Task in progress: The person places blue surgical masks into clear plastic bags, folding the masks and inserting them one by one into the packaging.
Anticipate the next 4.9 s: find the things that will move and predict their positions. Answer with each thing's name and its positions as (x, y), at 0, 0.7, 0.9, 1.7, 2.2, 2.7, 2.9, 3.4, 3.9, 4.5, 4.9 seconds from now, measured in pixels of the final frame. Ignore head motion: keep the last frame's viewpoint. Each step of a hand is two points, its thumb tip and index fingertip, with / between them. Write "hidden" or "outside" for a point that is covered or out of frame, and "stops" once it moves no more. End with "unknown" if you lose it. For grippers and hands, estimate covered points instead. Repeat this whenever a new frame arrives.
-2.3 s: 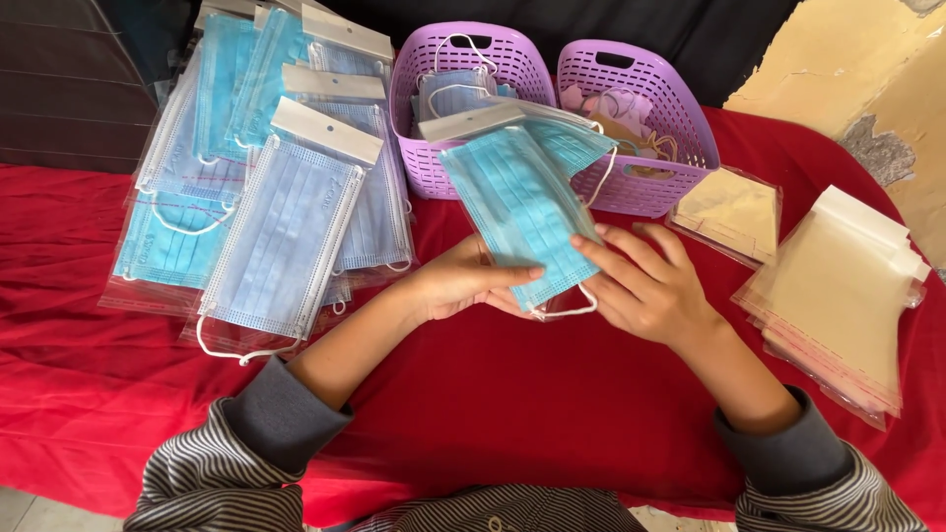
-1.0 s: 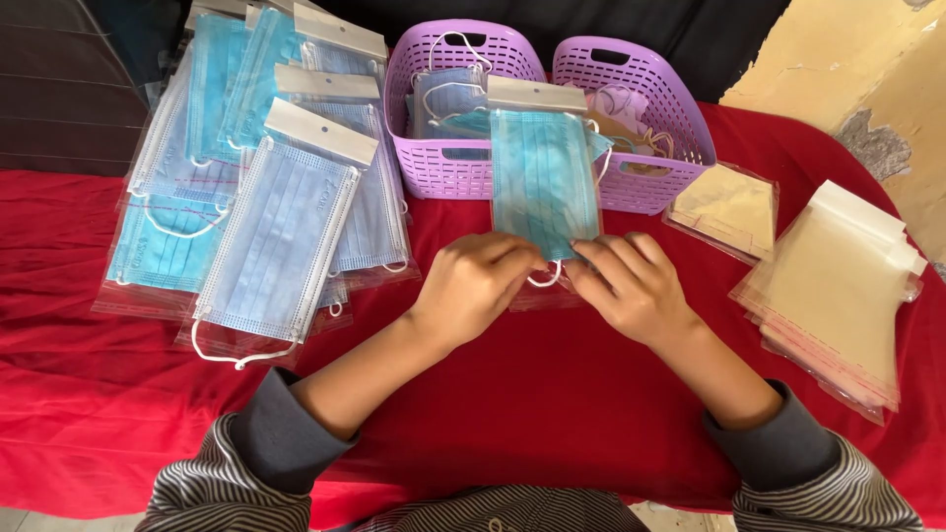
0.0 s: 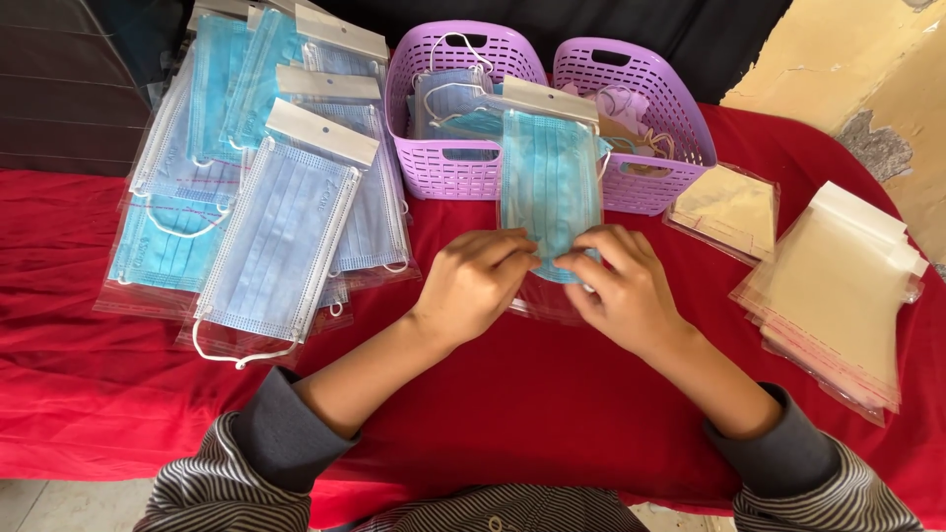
turquoise mask in clear bag: (550, 192) (544, 191) (549, 192) (333, 110) (317, 109) (308, 108) (310, 108) (315, 119) stops
clear plastic bag with white header: hidden hidden hidden hidden (827, 276) (808, 260) (807, 256) (864, 186) (574, 210) (511, 216) (483, 183)
left hand: (527, 258)/(531, 261) (522, 249)/(521, 264) (541, 284)/(536, 219) (311, 142)/(301, 115) (383, 206)/(336, 133) (378, 168)/(332, 118) (376, 161)/(333, 120) (381, 135)/(355, 111) (570, 320)/(569, 223) (493, 207)/(514, 195) (475, 189)/(481, 177)
right hand: (574, 268)/(565, 266) (555, 267)/(556, 274) (556, 266)/(559, 266) (693, 182)/(687, 178) (754, 328)/(737, 266) (755, 268)/(773, 271) (750, 277)/(777, 269) (793, 209)/(785, 199) (549, 326)/(548, 293) (572, 258)/(583, 216) (607, 220)/(601, 214)

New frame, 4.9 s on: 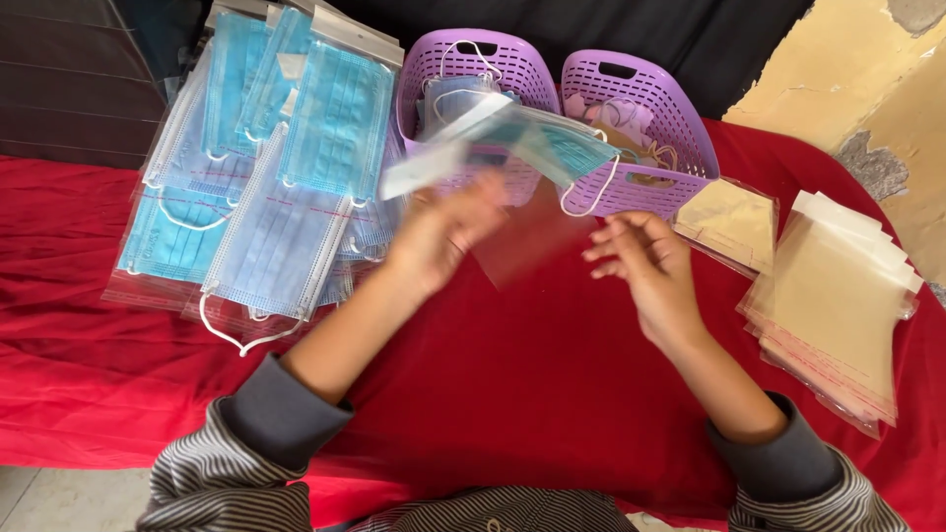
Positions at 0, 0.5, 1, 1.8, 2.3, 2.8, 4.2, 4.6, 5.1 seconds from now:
turquoise surgical mask: (550, 145) (544, 146) (575, 185) (594, 243) (634, 241) (577, 332) (547, 315) (548, 295) (536, 261)
clear plastic bag with white header: (495, 185) (441, 176) (446, 173) (459, 173) (475, 182) (474, 175) (504, 181) (520, 188) (523, 192)
left hand: (488, 190)/(493, 179) (441, 174)/(434, 148) (443, 172)/(433, 147) (451, 178)/(441, 150) (467, 191)/(457, 155) (470, 189)/(440, 149) (527, 228)/(527, 187) (526, 227)/(529, 191) (527, 228)/(528, 215)
right hand: (614, 224)/(608, 219) (593, 151)/(611, 166) (608, 243)/(619, 243) (609, 202)/(616, 193) (659, 216)/(661, 175) (575, 275)/(574, 258) (543, 266)/(541, 254) (552, 291)/(546, 272) (553, 287)/(553, 275)

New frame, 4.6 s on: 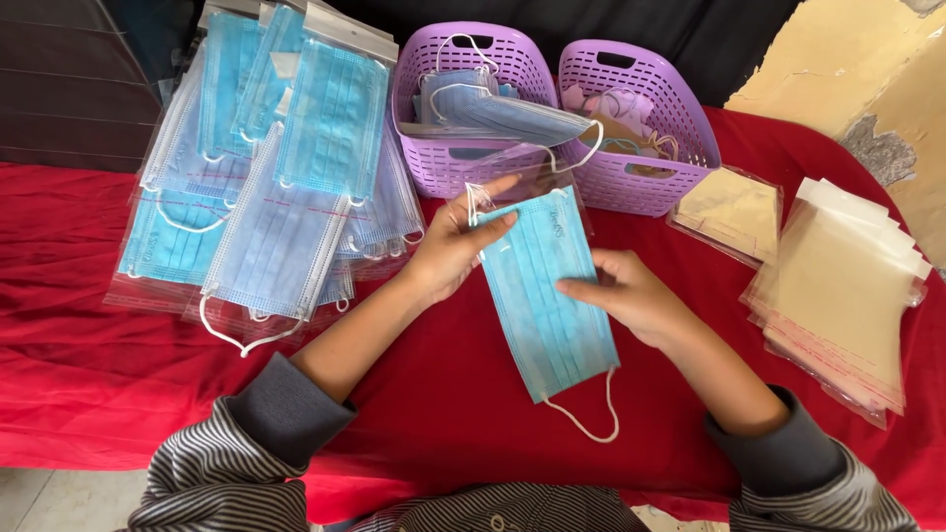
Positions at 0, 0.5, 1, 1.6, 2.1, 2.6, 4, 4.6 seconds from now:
turquoise surgical mask: (547, 293) (534, 258) (522, 214) (511, 187) (498, 181) (512, 186) (531, 197) (545, 190)
clear plastic bag with white header: (517, 185) (521, 188) (516, 188) (505, 179) (494, 176) (508, 180) (528, 191) (545, 185)
left hand: (525, 224)/(527, 187) (525, 224)/(527, 212) (543, 243)/(541, 231) (537, 253)/(539, 240) (525, 225)/(532, 219) (529, 226)/(540, 225) (543, 238)/(539, 226) (539, 269)/(555, 259)
right hand: (552, 288)/(546, 269) (553, 284)/(553, 272) (558, 260)/(557, 264) (564, 260)/(561, 263) (609, 249)/(589, 224) (571, 289)/(569, 277) (591, 255)/(591, 266) (583, 252)/(589, 263)

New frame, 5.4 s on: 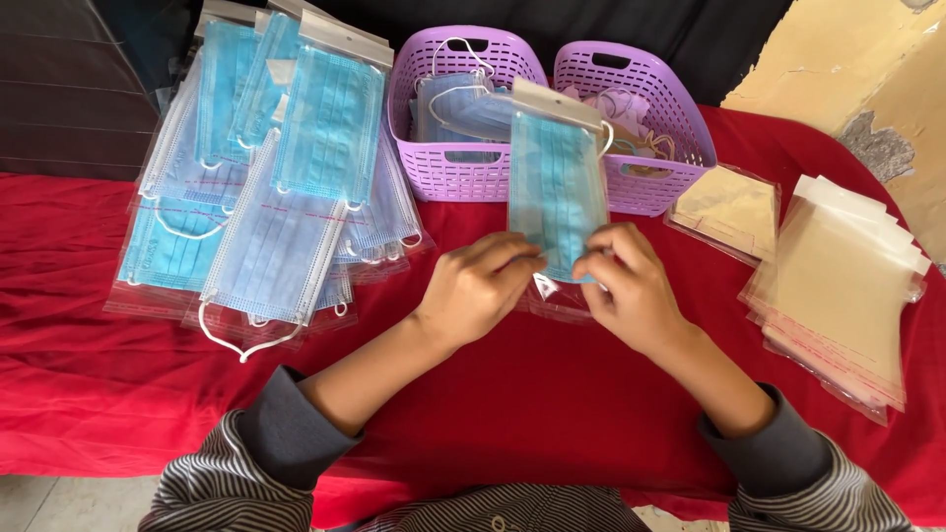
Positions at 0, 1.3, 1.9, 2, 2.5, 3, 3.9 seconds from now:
turquoise surgical mask: (556, 192) (303, 84) (309, 105) stops
clear plastic bag with white header: (556, 188) (303, 80) (309, 100) stops
clear plastic bag with white header: hidden hidden (811, 259) (813, 260) (714, 131) (510, 244) (463, 162)
pale blue surgical mask: (476, 114) (476, 114) (476, 114) (476, 114) (476, 114) (476, 114) (579, 136)
left hand: (531, 262)/(538, 265) (303, 137)/(290, 111) (353, 148)/(311, 129) (347, 145)/(315, 139) (358, 129)/(320, 103) (505, 208)/(507, 186) (468, 186)/(427, 150)
right hand: (591, 265)/(580, 273) (737, 185)/(738, 187) (757, 276)/(792, 266) (782, 253)/(794, 252) (711, 189)/(702, 189) (518, 195)/(483, 191) (658, 157)/(663, 136)

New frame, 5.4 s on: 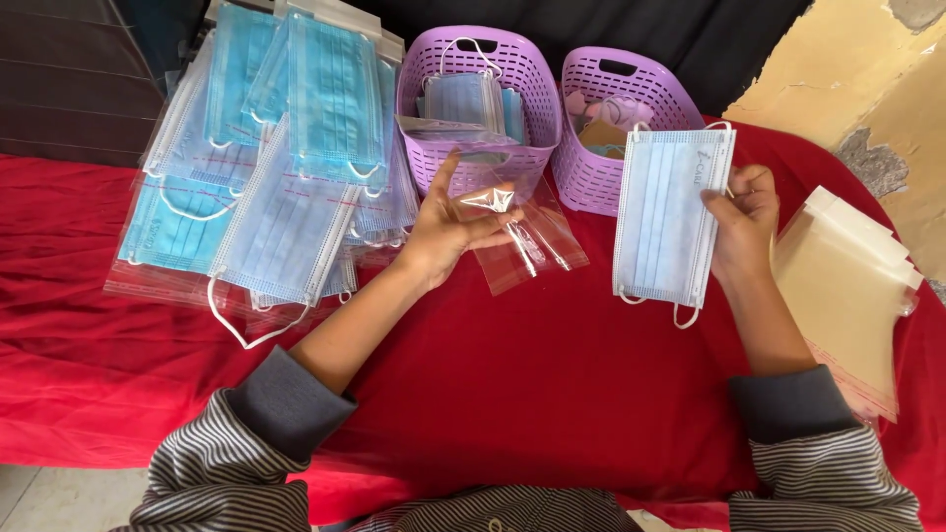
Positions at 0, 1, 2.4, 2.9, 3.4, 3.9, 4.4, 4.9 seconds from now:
clear plastic bag with white header: (500, 199) (499, 196) (480, 180) (508, 176) (524, 179) (536, 217) (528, 204) (518, 167)
pale blue surgical mask: (670, 216) (683, 218) (577, 295) (560, 302) (568, 300) (567, 292) (544, 238) (523, 182)
left hand: (502, 221)/(457, 149) (498, 216)/(453, 142) (494, 188)/(436, 154) (516, 215)/(435, 131) (528, 227)/(441, 129) (526, 216)/(488, 164) (528, 210)/(523, 201) (536, 241)/(534, 222)
right hand: (706, 194)/(740, 190) (705, 192)/(733, 160) (589, 248)/(599, 233) (556, 260)/(561, 251) (563, 266)/(562, 245) (571, 244)/(600, 205) (574, 279)/(605, 215) (562, 272)/(589, 236)

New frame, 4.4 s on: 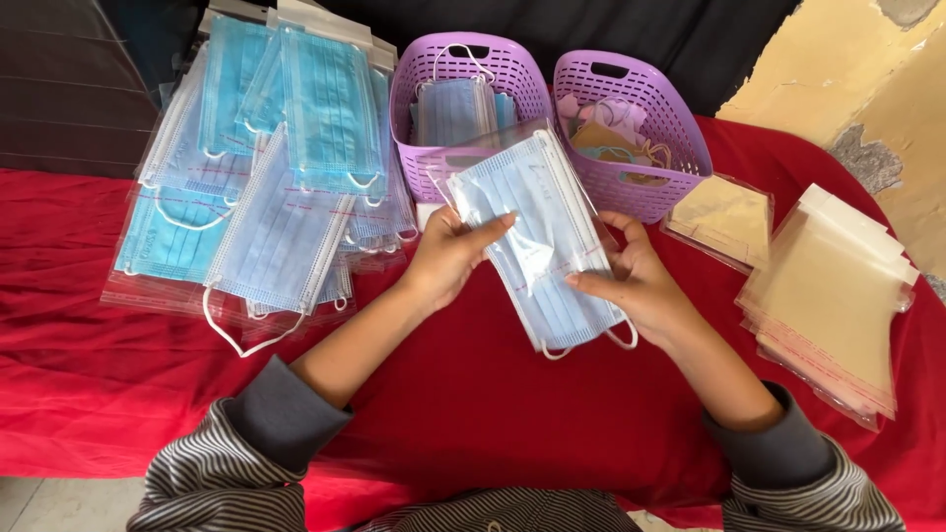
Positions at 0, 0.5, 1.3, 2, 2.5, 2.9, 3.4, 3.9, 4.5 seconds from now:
clear plastic bag with white header: (520, 207) (511, 171) (488, 192) (560, 149) (474, 279) (481, 276) (492, 288) (491, 286) (504, 296)
pale blue surgical mask: (538, 241) (517, 186) (491, 195) (574, 155) (485, 282) (492, 278) (500, 289) (496, 288) (508, 297)
left hand: (520, 214)/(515, 205) (529, 244)/(527, 225) (513, 225)/(514, 220) (559, 273)/(566, 241) (527, 298)/(531, 277) (532, 278)/(538, 275) (540, 302)/(551, 296) (564, 371)/(577, 334) (549, 363)/(569, 340)
right hand: (568, 281)/(598, 217) (556, 275)/(583, 238) (549, 265)/(558, 240) (657, 229)/(668, 207) (573, 294)/(580, 261) (575, 279)/(568, 278) (564, 280)/(579, 270) (559, 288)/(565, 285) (588, 293)/(569, 267)

